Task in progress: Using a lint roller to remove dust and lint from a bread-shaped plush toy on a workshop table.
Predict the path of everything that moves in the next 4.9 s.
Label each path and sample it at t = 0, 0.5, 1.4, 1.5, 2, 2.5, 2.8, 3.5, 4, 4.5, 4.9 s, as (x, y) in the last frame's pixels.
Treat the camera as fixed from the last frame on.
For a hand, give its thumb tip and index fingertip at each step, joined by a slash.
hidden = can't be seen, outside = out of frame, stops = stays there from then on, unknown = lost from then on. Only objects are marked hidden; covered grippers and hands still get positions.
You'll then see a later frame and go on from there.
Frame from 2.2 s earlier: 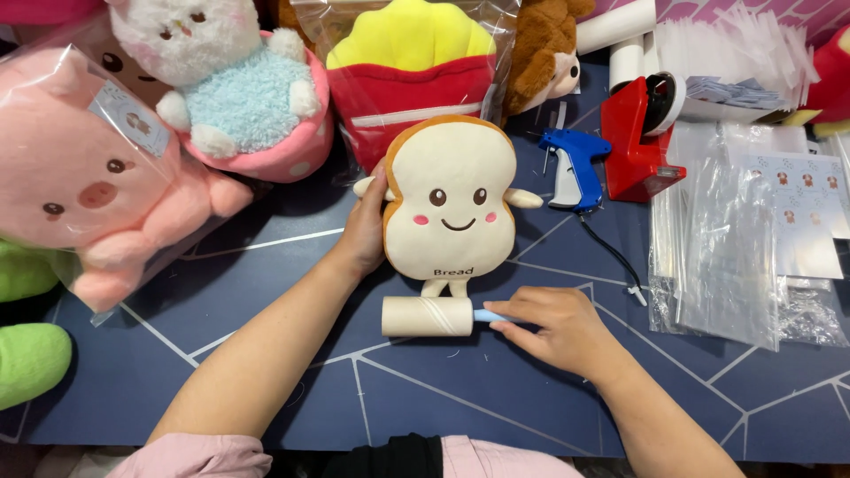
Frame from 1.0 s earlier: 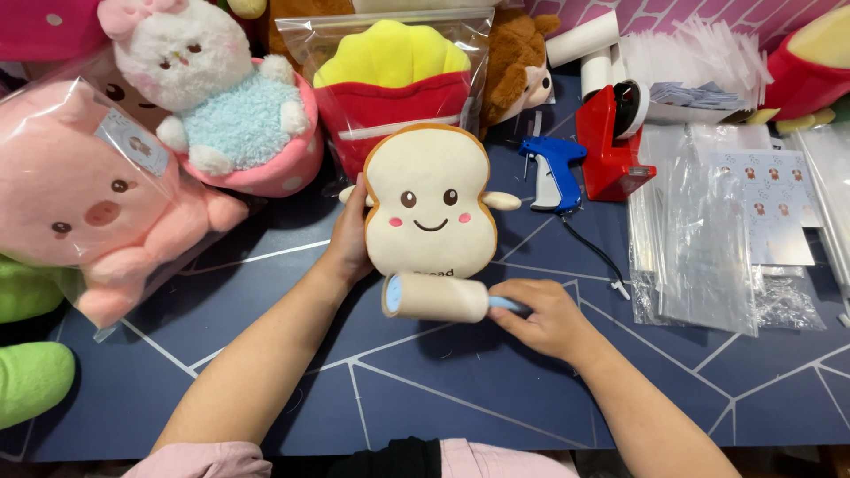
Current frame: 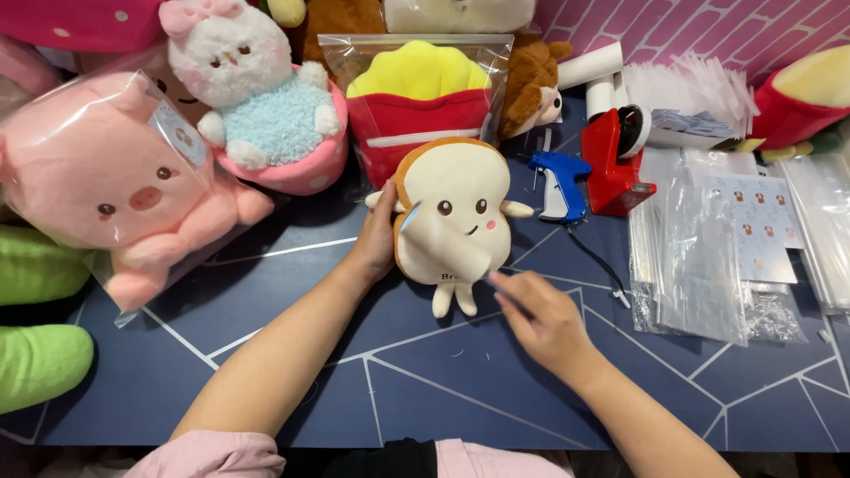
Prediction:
lint roller with blue handle: (453, 247) (484, 206) (504, 179) (490, 196) (480, 235) (504, 236) (451, 307) (494, 255) (499, 252) (475, 293) (450, 292)
left hand: (391, 183)/(409, 169) (383, 176)/(422, 164) (385, 173)/(430, 175) (386, 171)/(431, 173) (393, 177)/(431, 169) (391, 177)/(428, 170) (387, 175)/(425, 168) (384, 173)/(426, 172) (383, 163)/(428, 177) (378, 164)/(423, 173) (391, 175)/(424, 175)
right hand: (500, 294)/(494, 275) (521, 268)/(512, 246) (528, 249)/(526, 223) (514, 267)/(514, 243) (514, 293)/(511, 272) (527, 291)/(528, 270) (497, 323)/(498, 315) (524, 292)/(532, 302) (530, 291)/(537, 304) (509, 310)/(515, 313) (490, 315)/(512, 324)

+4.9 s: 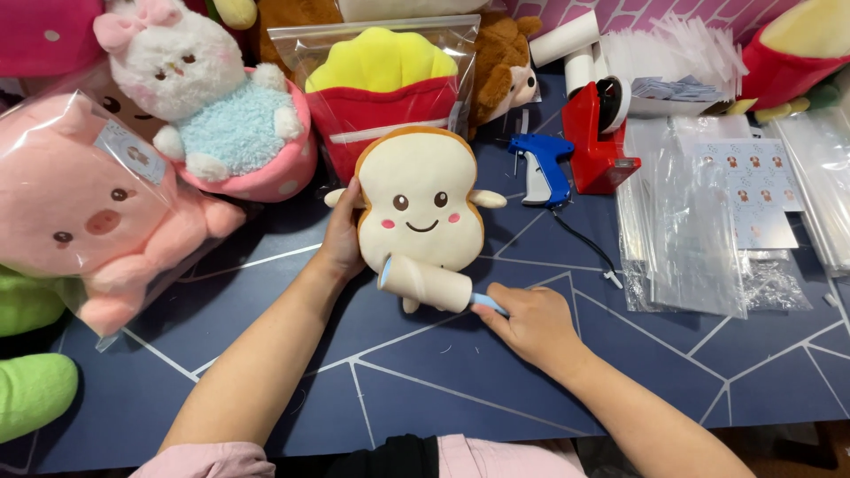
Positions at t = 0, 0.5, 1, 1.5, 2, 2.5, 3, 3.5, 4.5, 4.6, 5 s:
bread-shaped plush toy: (418, 206) (427, 207) (425, 207) (427, 206) (435, 208) (466, 233) (453, 237) (447, 241) (439, 251) stops
lint roller with blue handle: (436, 287) (428, 262) (435, 256) (436, 242) (516, 204) (519, 207) (561, 180) (474, 252) (464, 242) (443, 284) (474, 199)
left hand: (360, 173)/(395, 169) (370, 188)/(388, 162) (343, 181)/(383, 154) (331, 182)/(388, 155) (339, 195)/(395, 155) (442, 255)/(398, 171) (406, 209)/(391, 164) (409, 206)/(407, 178) (387, 182)/(413, 181) (387, 185)/(412, 187) (376, 182)/(409, 179)
right hand: (477, 307)/(502, 314) (487, 304)/(475, 284) (492, 300)/(477, 280) (492, 288)/(478, 269) (539, 259)/(529, 251) (540, 257)/(521, 252) (575, 239)/(553, 232) (525, 285)/(512, 272) (517, 289)/(513, 272) (502, 320)/(495, 301) (525, 257)/(518, 229)

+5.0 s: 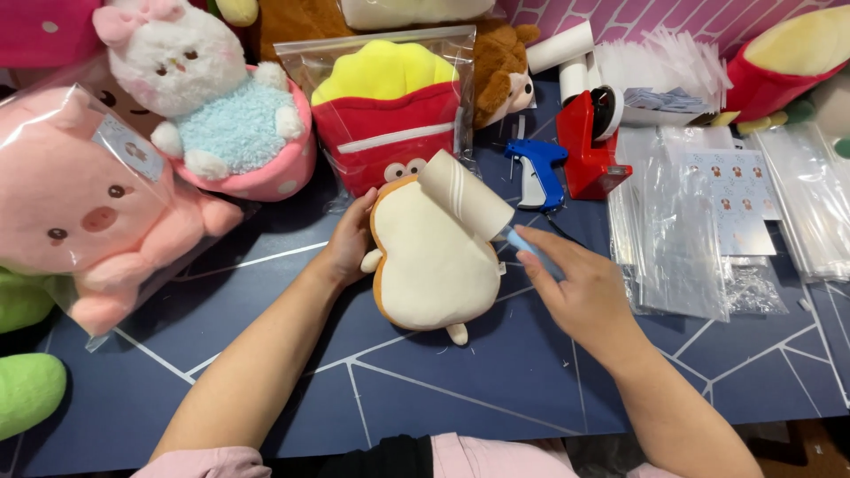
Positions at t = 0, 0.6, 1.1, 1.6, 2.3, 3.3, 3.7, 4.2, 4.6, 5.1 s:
lint roller with blue handle: (474, 202) (427, 241) (430, 224) (417, 269) (423, 339) (474, 300) (498, 260) (479, 238) (512, 200) (482, 268)
left hand: (375, 182)/(408, 180) (350, 176)/(415, 177) (337, 170)/(414, 170) (337, 174)/(417, 174) (402, 217)/(417, 183) (404, 226)/(414, 179) (402, 224)/(417, 178) (403, 215)/(417, 173) (396, 195)/(416, 167) (394, 193)/(409, 169)
right hand: (523, 259)/(517, 231) (490, 286)/(482, 257) (490, 266)/(482, 246) (491, 308)/(467, 281) (491, 356)/(478, 334) (512, 336)/(506, 315) (537, 304)/(536, 281) (525, 259)/(516, 247) (550, 253)/(543, 233) (539, 287)/(522, 273)

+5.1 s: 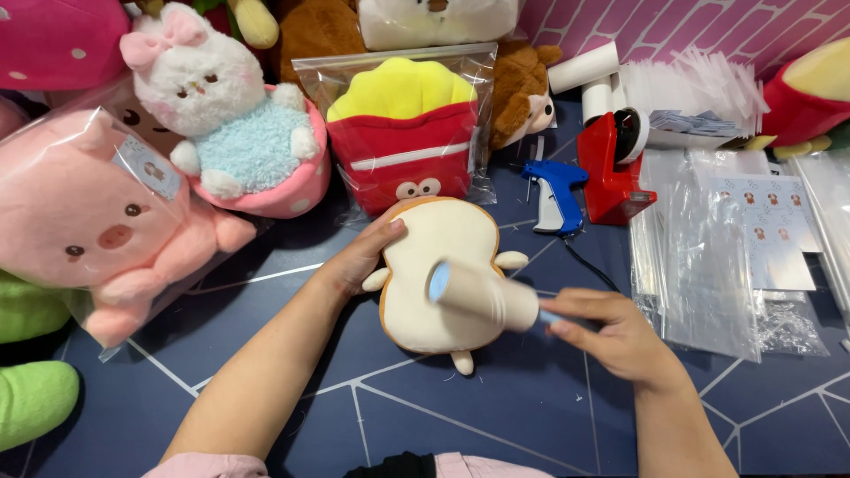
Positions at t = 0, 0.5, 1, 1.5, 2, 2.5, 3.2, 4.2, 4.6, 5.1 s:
lint roller with blue handle: (493, 297) (468, 338) (499, 242) (485, 305) (461, 341) (478, 326) (438, 347) (487, 309) (493, 311) (501, 319)
left hand: (405, 216)/(423, 191) (405, 219)/(430, 193) (413, 233)/(431, 192) (410, 231)/(430, 190) (411, 230)/(429, 191) (411, 229)/(430, 194) (412, 234)/(432, 202) (398, 205)/(430, 200) (396, 202)/(432, 201) (408, 230)/(433, 208)
right hand: (552, 320)/(534, 305) (538, 339)/(515, 325) (543, 288)/(533, 265) (545, 321)/(526, 308) (514, 338)/(516, 353) (524, 339)/(513, 347) (512, 383)/(488, 362) (531, 371)/(527, 349) (535, 376)/(532, 355) (540, 379)/(542, 352)

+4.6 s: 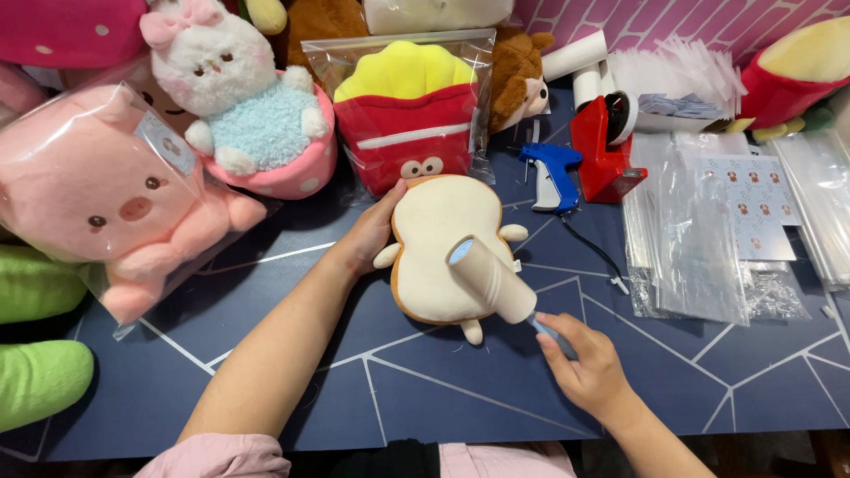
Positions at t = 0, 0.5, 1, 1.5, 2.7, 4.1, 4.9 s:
bread-shaped plush toy: (450, 250) (451, 253) (457, 257) (459, 258) (459, 241) (493, 244) (500, 244)
lint roller with blue handle: (498, 285) (505, 295) (554, 266) (533, 236) (553, 227) (538, 238) (559, 227)
left hand: (403, 180)/(437, 181) (417, 205)/(438, 187) (428, 206)/(439, 190) (430, 214)/(425, 177) (425, 202)/(425, 164) (448, 250)/(465, 190) (463, 256)/(475, 202)
right hand: (540, 345)/(537, 325) (545, 349)/(545, 324) (565, 328)/(561, 315) (553, 294)/(549, 281) (573, 287)/(559, 274) (582, 323)/(579, 289) (600, 308)/(600, 278)

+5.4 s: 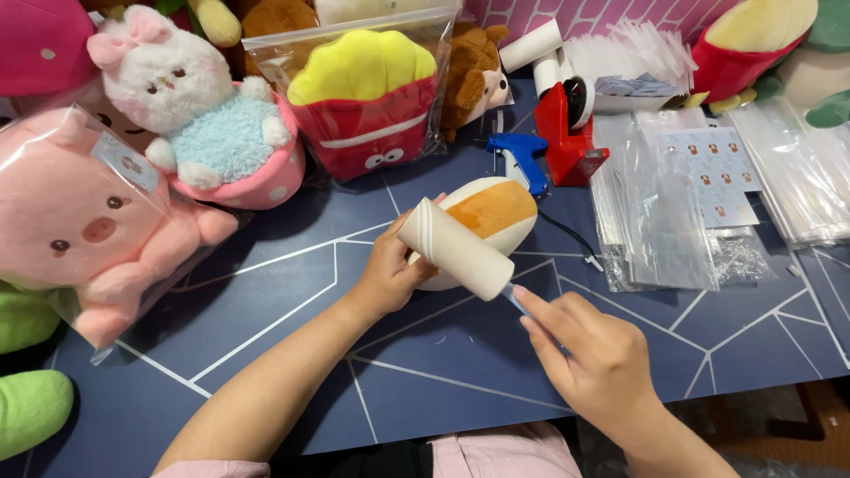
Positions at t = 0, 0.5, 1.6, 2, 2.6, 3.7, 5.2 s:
bread-shaped plush toy: (475, 231) (481, 230) (482, 228) (496, 233) (478, 225) (435, 193) (430, 196)
lint roller with blue handle: (465, 256) (559, 195) (617, 190) (464, 285) (542, 232) (543, 155) (503, 193)
left hand: (436, 252)/(445, 217) (448, 255)/(448, 205) (443, 257)/(443, 206) (468, 284)/(453, 211) (477, 274)/(452, 208) (422, 231)/(409, 195) (416, 232)/(403, 204)
right hand: (538, 317)/(526, 291) (596, 265)/(596, 237) (633, 266)/(640, 242) (537, 345)/(520, 318) (580, 315)/(579, 285) (576, 227)/(571, 199) (537, 236)/(526, 217)

